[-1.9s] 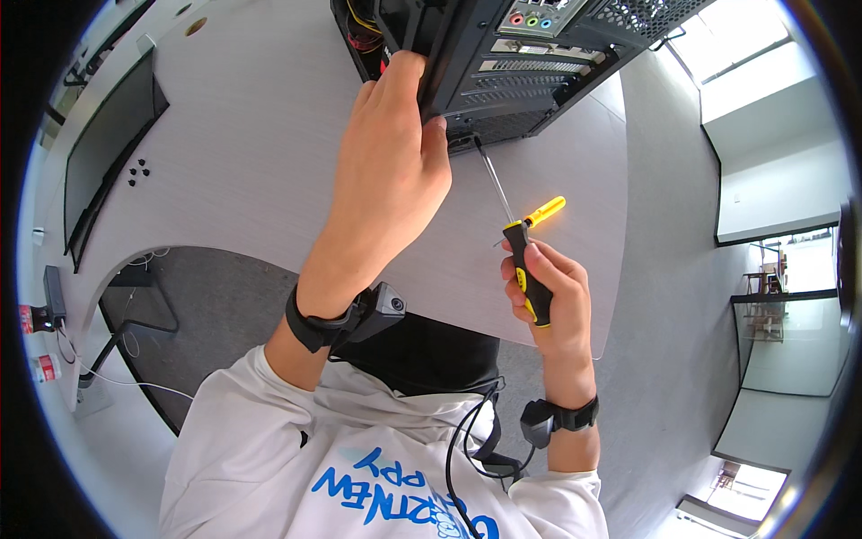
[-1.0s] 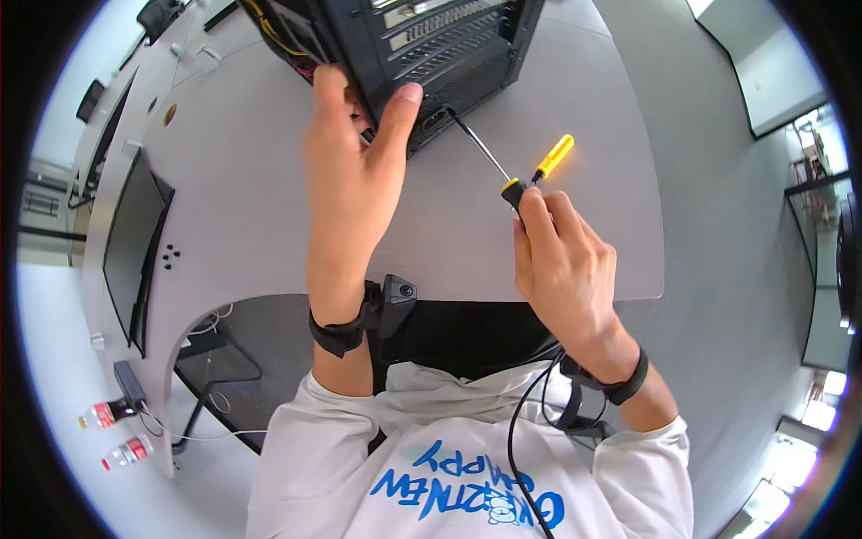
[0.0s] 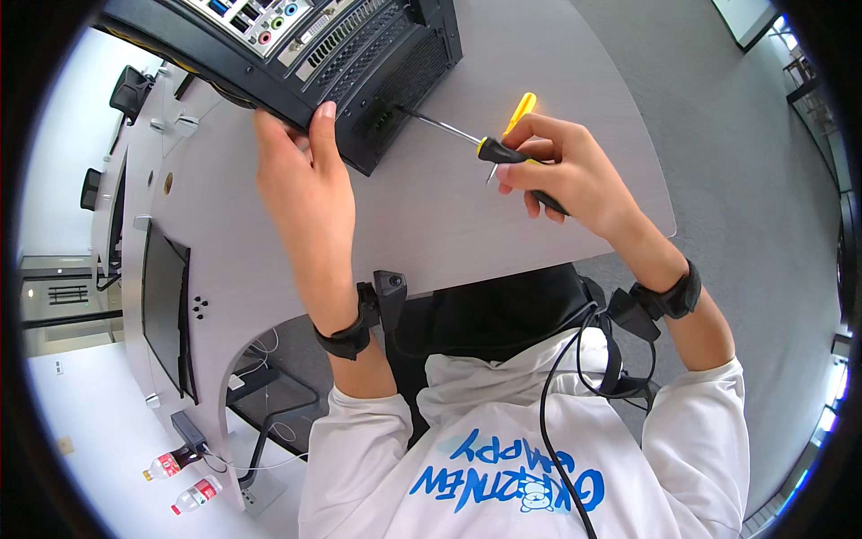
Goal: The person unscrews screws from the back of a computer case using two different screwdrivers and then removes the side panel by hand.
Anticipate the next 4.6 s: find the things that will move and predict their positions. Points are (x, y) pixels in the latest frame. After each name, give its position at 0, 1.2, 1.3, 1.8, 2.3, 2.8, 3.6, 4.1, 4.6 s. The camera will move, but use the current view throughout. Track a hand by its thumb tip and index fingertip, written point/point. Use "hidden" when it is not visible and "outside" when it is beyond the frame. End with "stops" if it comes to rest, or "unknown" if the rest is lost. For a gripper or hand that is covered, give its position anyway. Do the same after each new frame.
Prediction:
black computer case: (317, 61) (306, 61) (306, 62) (311, 60) (311, 57) (300, 49) (303, 67) stops
left hand: (326, 104)/(302, 114) (340, 121)/(297, 110) stops
right hand: (504, 171)/(509, 164) (499, 174)/(514, 169) (499, 169)/(517, 170) (497, 153)/(506, 184) (499, 155)/(494, 177) (513, 194)/(506, 152) (512, 164)/(502, 165) (508, 184)/(498, 147) (510, 140)/(484, 176)

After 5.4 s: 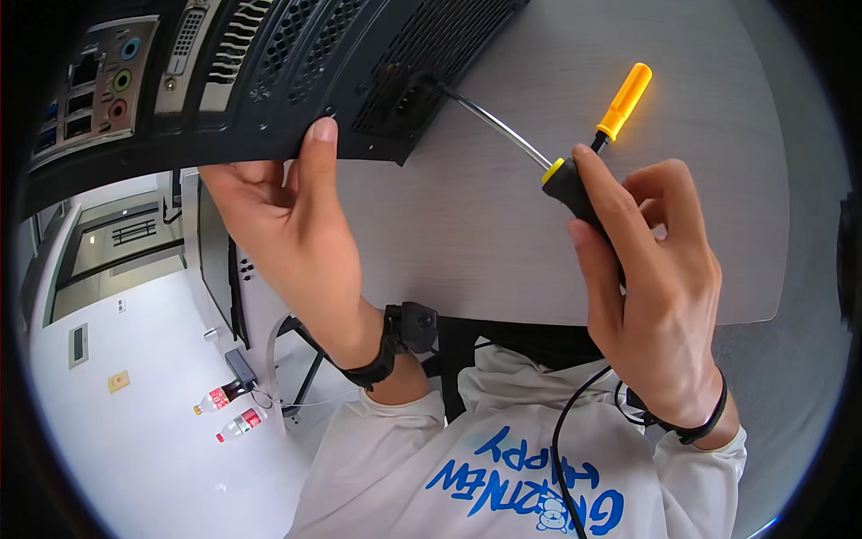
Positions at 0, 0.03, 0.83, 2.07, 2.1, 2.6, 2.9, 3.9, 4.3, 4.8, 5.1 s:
black and yellow screwdriver: (567, 185) (565, 185) (581, 172) (581, 175) (578, 175) (580, 176) (575, 188) (590, 203) (578, 185) (585, 174) (581, 183)
left hand: (318, 119)/(265, 108) (318, 119)/(265, 109) (322, 119)/(265, 105) (325, 118)/(269, 108) (323, 120)/(269, 110) (321, 122)/(270, 115) (319, 120)/(273, 117) (327, 133)/(229, 115) stops
right hand: (588, 233)/(591, 172) (587, 235)/(591, 172) (625, 258)/(653, 202) (621, 264)/(639, 194) (623, 263)/(639, 193) (677, 183)/(610, 212) (674, 200)/(593, 229) (623, 293)/(638, 226) (617, 272)/(629, 201) (646, 245)/(632, 193) (624, 263)/(629, 196)

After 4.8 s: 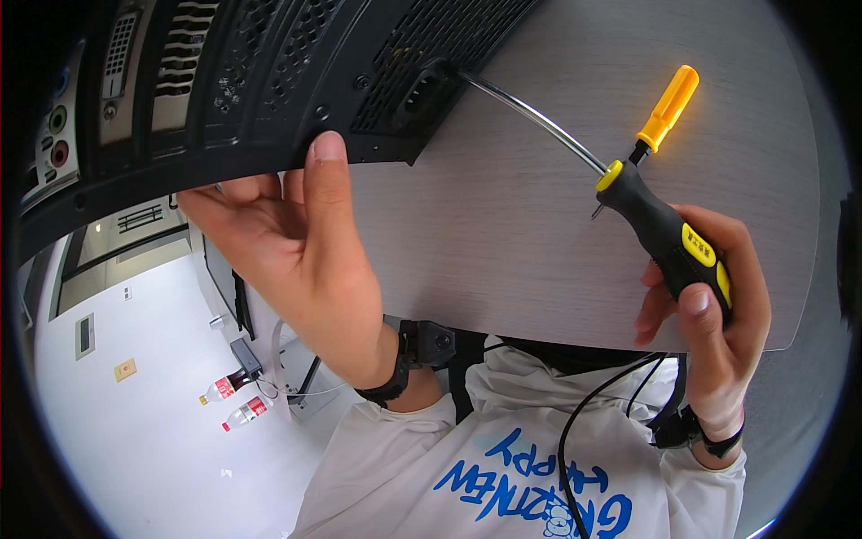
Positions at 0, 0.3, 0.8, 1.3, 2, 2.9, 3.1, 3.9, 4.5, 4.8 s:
black and yellow screwdriver: (624, 190) (616, 197) (616, 195) (610, 203) (602, 202) (601, 209) (614, 189) (622, 181) stops
black computer case: (249, 84) (251, 78) (252, 80) (253, 78) (242, 61) (243, 56) (244, 56) (243, 58) (240, 55) (236, 56)
left hand: (324, 133)/(212, 113) (318, 133)/(211, 113) (317, 137)/(206, 115) (317, 134)/(215, 113) (331, 132)/(254, 140) (340, 127)/(253, 121) (340, 128)/(255, 127) (336, 131)/(267, 158) (333, 134)/(264, 146) (333, 130)/(263, 147)
right hand: (686, 286)/(670, 213) (654, 290)/(669, 220) (648, 291)/(667, 220) (646, 304)/(668, 226) (695, 249)/(620, 254) (628, 306)/(643, 241) (665, 281)/(654, 238) (668, 278)/(716, 213) (664, 285)/(726, 231) (670, 282)/(738, 276)

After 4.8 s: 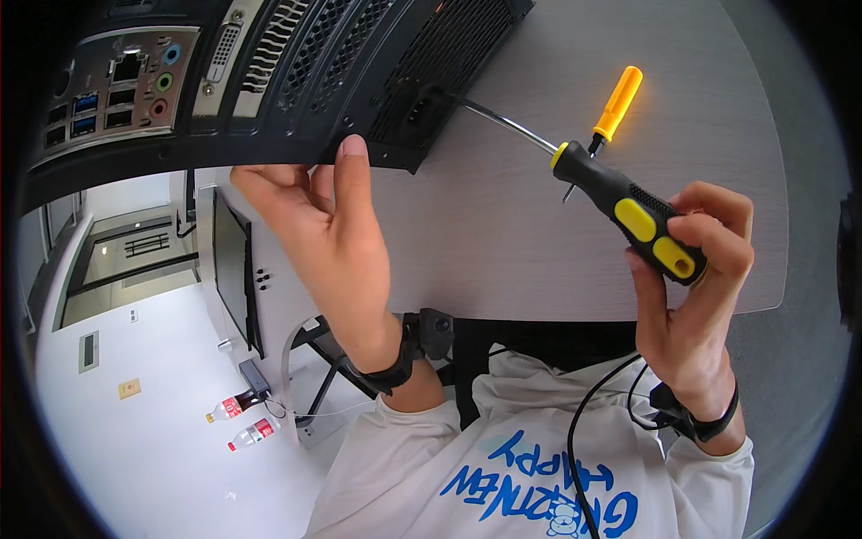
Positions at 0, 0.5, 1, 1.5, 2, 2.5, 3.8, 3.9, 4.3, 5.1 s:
black and yellow screwdriver: (575, 163) (581, 156) (577, 155) (633, 173) (635, 187) (635, 194) (677, 186) (673, 186) (639, 209) (632, 191)
black computer case: (280, 81) (286, 85) (282, 78) (291, 65) (371, 29) outside outside stops
left hand: (356, 139)/(303, 149) (360, 140)/(303, 143) (356, 140)/(304, 147) (386, 197)/(325, 164) (415, 136)/(393, 158) (423, 128)/(392, 141) (419, 205)/(351, 162) (394, 210)/(353, 165) (213, 232)/(223, 209) (199, 209)/(213, 194)
right hand: (639, 249)/(684, 216) (647, 240)/(682, 201) (624, 239)/(673, 182) (701, 237)/(712, 200) (702, 234)/(705, 200) (703, 238)/(708, 204) (790, 254)/(740, 206) (799, 240)/(738, 200) (756, 209)/(704, 217) (726, 180)/(698, 191)

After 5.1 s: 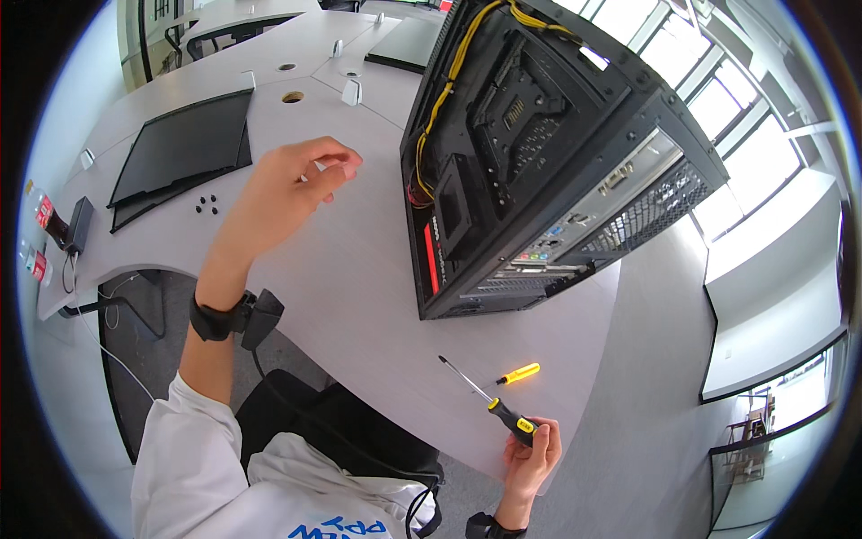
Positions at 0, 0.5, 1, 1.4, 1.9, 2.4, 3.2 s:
black and yellow screwdriver: (497, 407) (489, 421) (548, 444) (611, 376) (592, 342) (596, 316) (614, 313)
left hand: (351, 172)/(353, 172) (378, 132)/(382, 109) (420, 107)/(406, 87) (428, 91)/(427, 69) (425, 106)/(436, 89) (397, 109)/(405, 88) (383, 99)/(394, 85)
right hand: (548, 423)/(529, 423) (541, 430)/(525, 426) (639, 422)/(600, 413) (596, 343)/(634, 303) (549, 307)/(625, 266) (564, 262)/(610, 249) (588, 262)/(620, 260)

